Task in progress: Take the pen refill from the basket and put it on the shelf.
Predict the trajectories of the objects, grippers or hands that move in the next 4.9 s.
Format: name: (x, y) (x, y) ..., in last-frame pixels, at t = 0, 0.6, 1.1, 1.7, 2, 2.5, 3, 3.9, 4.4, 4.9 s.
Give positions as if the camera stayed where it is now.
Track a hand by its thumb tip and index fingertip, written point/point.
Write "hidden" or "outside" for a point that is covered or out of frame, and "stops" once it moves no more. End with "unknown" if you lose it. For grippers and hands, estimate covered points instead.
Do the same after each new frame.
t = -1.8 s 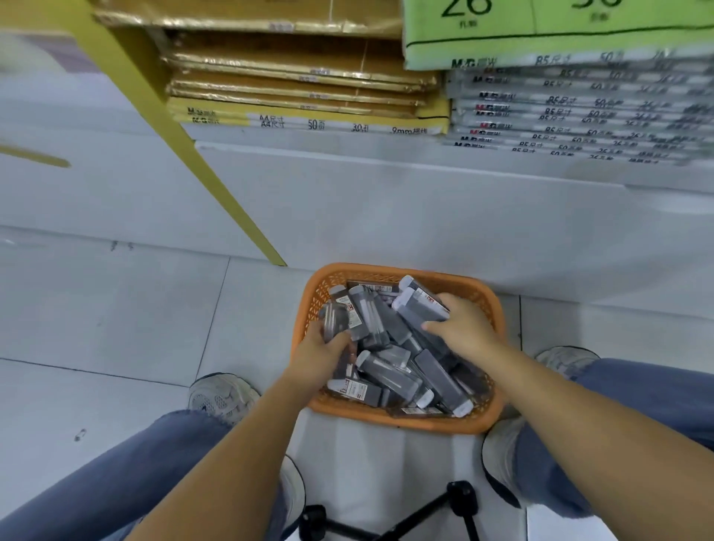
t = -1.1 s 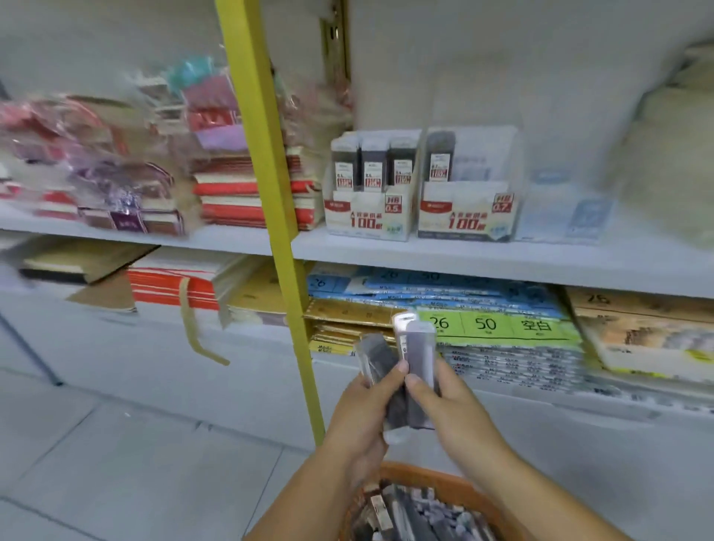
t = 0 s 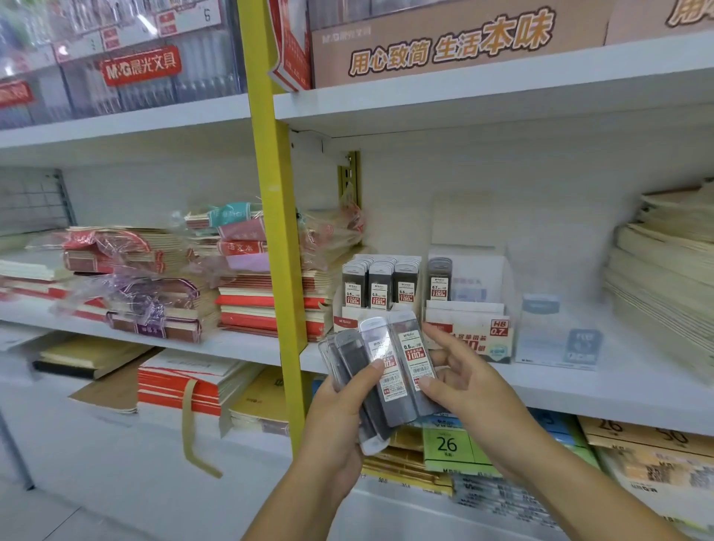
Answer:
pencil lead refill case: (415, 363) (400, 263) (398, 281) hidden hidden hidden hidden hidden hidden hidden
pencil lead refill case: (387, 370) (355, 350) (344, 340) (385, 298) (370, 274) (376, 288) stops
pencil lead refill case: hidden hidden hidden (339, 357) (329, 361) (331, 363) (370, 353) (449, 241) (439, 277) (436, 282)
pencil lead refill case: hidden hidden hidden hidden hidden hidden hidden hidden (369, 354) (391, 358)
pencil lead refill case: (349, 382) (317, 358) (306, 351) (318, 354) (308, 354) (310, 355) (345, 367) (345, 359) (355, 344) (365, 355)
left hand: (385, 366)/(379, 351) (350, 343)/(346, 335) (338, 335)/(338, 327) (349, 337)/(355, 332) (338, 336)/(340, 333) (340, 338)/(341, 333) (374, 348)/(380, 344) (364, 361)/(368, 349) (379, 340)/(387, 335) (398, 345)/(402, 330)
right hand: (414, 377)/(415, 323) (406, 257)/(419, 223) (380, 277)/(376, 255) (392, 282)/(400, 256) (373, 263)/(372, 243) (379, 282)/(378, 262) (379, 325)/(374, 312) (454, 221)/(459, 204) (435, 264)/(438, 249) (398, 330)/(390, 307)

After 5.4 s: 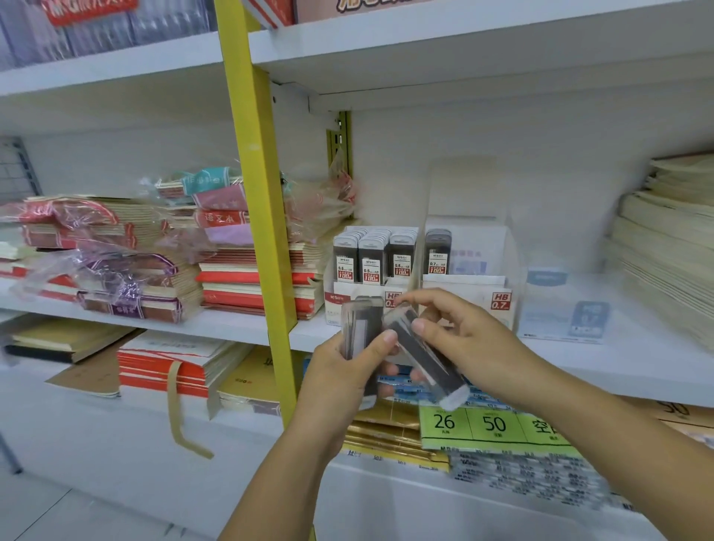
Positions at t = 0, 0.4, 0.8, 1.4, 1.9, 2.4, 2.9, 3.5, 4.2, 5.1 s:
pencil lead refill case: (427, 357) (396, 354) (421, 327) (399, 229) (390, 260) (381, 254) (381, 254) hidden hidden hidden
pencil lead refill case: hidden hidden hidden hidden (348, 319) (379, 320) (374, 331) (400, 227) hidden (396, 258)
pencil lead refill case: (364, 346) (317, 332) (349, 338) (337, 321) (329, 318) (345, 342) (306, 326) (333, 316) (355, 315) (383, 332)
left hand: (393, 332)/(394, 331) (353, 326)/(351, 321) (381, 336)/(377, 338) (358, 323)/(367, 312) (349, 314)/(355, 296) (367, 321)/(387, 319) (354, 328)/(341, 313) (336, 301)/(348, 295) (359, 312)/(370, 298) (371, 327)/(365, 294)
right hand: (409, 319)/(392, 297) (403, 392)/(396, 336) (446, 297)/(437, 286) (418, 204)/(425, 199) (399, 235)/(396, 221) (388, 292)/(378, 267) (388, 340)/(382, 314) (400, 214)/(397, 186) (387, 261)/(370, 240) (388, 351)/(358, 283)

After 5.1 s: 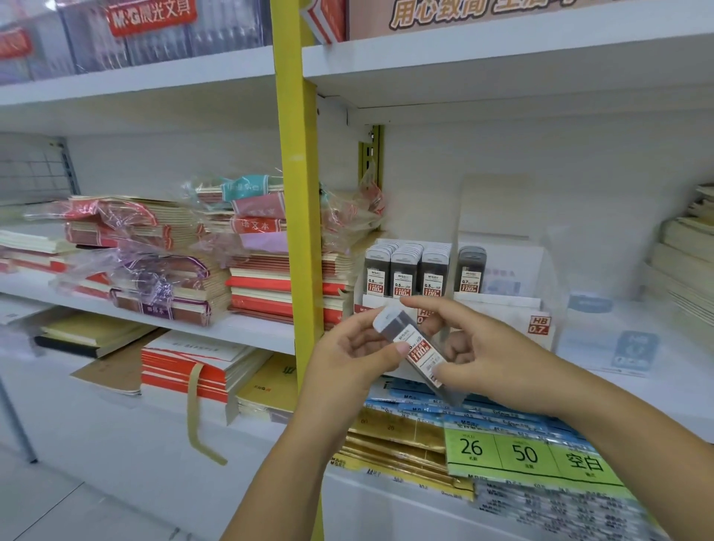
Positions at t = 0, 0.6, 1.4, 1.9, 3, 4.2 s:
pencil lead refill case: (417, 350) (428, 263) (432, 284) stops
pencil lead refill case: hidden hidden hidden hidden outside (424, 510)
left hand: (405, 344)/(400, 309) (403, 335)/(386, 281) (420, 539)/(422, 496) outside outside (465, 484)/(469, 463)
right hand: (423, 370)/(396, 299) (430, 256)/(433, 227) (507, 475)/(495, 467) outside outside (453, 446)/(450, 449)

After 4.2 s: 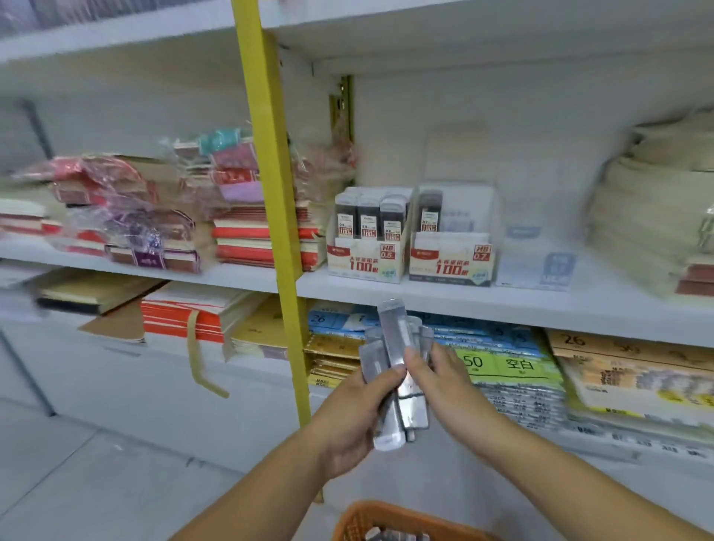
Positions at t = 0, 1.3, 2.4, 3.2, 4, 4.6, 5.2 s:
pencil lead refill case: hidden (415, 309) (419, 192) (422, 203) stops
pencil lead refill case: hidden (372, 335) (380, 259) (386, 262) (439, 242) (457, 189) (442, 194)
pencil lead refill case: hidden (346, 331) (356, 262) (360, 265) (378, 264) (374, 268) (375, 272)
left hand: (411, 370)/(420, 360) (375, 328)/(357, 308) (381, 254)/(365, 238) (387, 257)/(370, 240) (410, 256)/(394, 240) (398, 248)/(389, 242) (399, 254)/(393, 240)
right hand: (406, 348)/(407, 355) (416, 310)/(405, 285) (425, 183)/(421, 166) (452, 179)/(452, 167) (450, 200)/(436, 189) (467, 165)/(458, 155) (411, 206)/(410, 204)

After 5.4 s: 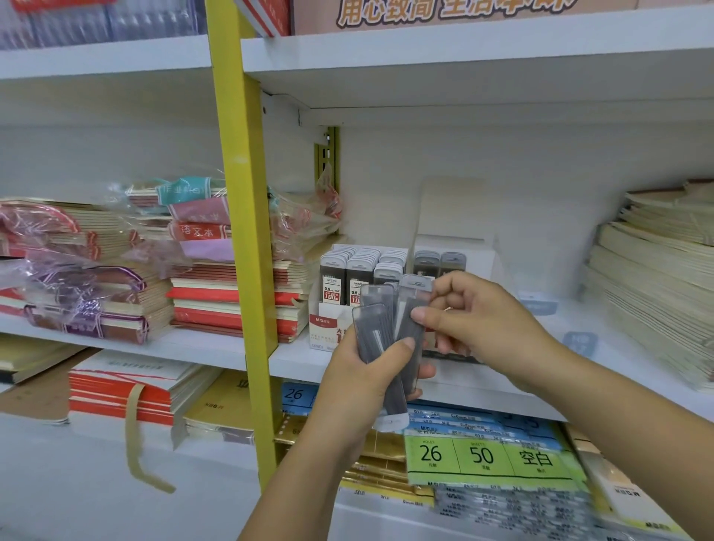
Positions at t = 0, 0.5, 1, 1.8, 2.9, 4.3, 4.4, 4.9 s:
pencil lead refill case: (411, 329) (431, 322) (474, 244) hidden (453, 277) stops
pencil lead refill case: (378, 359) (368, 362) (374, 360) (381, 375) (437, 379) (378, 283) stops
pencil lead refill case: hidden hidden hidden hidden hidden (322, 335) (325, 336) (357, 344)
pencil lead refill case: hidden hidden hidden hidden (375, 370) (299, 331) (300, 332) (324, 343)
left hand: (412, 336)/(402, 318) (407, 339)/(390, 318) (403, 327)/(394, 321) (419, 350)/(405, 335) (413, 373)/(395, 359) (323, 325)/(323, 316) (324, 324)/(324, 314) (351, 336)/(354, 327)
right hand: (410, 311)/(420, 302) (441, 298)/(420, 260) (476, 224)/(484, 206) (423, 303)/(418, 294) (457, 347)/(459, 348) (380, 269)/(376, 254) (381, 269)/(377, 252) (370, 318)/(362, 294)

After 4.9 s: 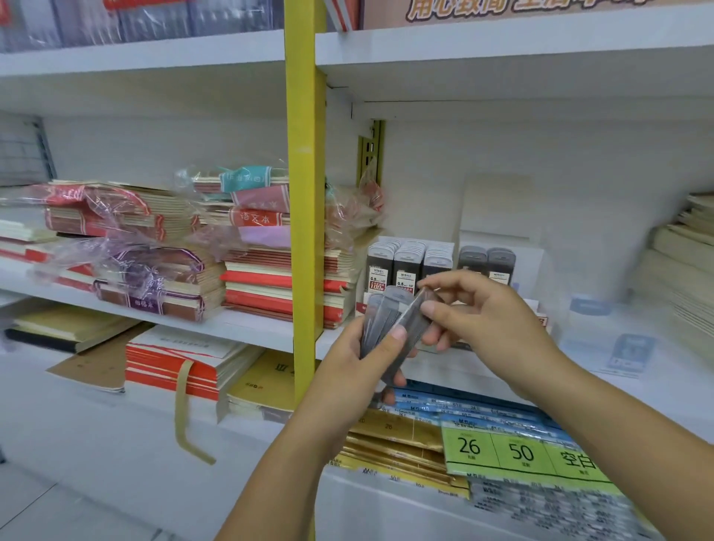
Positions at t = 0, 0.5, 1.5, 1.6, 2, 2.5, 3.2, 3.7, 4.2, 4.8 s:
pencil lead refill case: (406, 332) (407, 352) (438, 260) (439, 267) (435, 248) (375, 282) stops
pencil lead refill case: hidden hidden (350, 330) (351, 331) (347, 330) (316, 323) (450, 364) (471, 363) (553, 238) (546, 262)
pencil lead refill case: (377, 329) (349, 346) (337, 327) (338, 328) (332, 325) (303, 321) (387, 379) (400, 372) (428, 332) (443, 331)
left hand: (405, 323)/(405, 316) (386, 355)/(375, 327) (357, 321)/(365, 306) (358, 324)/(366, 305) (352, 322)/(359, 305) (323, 317)/(329, 300) (425, 372)/(413, 347) (431, 364)/(431, 344) (434, 324)/(445, 317) (447, 323)/(462, 315)
right hand: (422, 307)/(416, 284) (432, 364)/(425, 319) (438, 252)/(425, 214) (438, 256)/(423, 222) (439, 234)/(430, 199) (369, 253)/(375, 244) (462, 342)/(457, 341) (479, 373)/(485, 332) (552, 220)/(550, 202) (529, 233)/(524, 229)

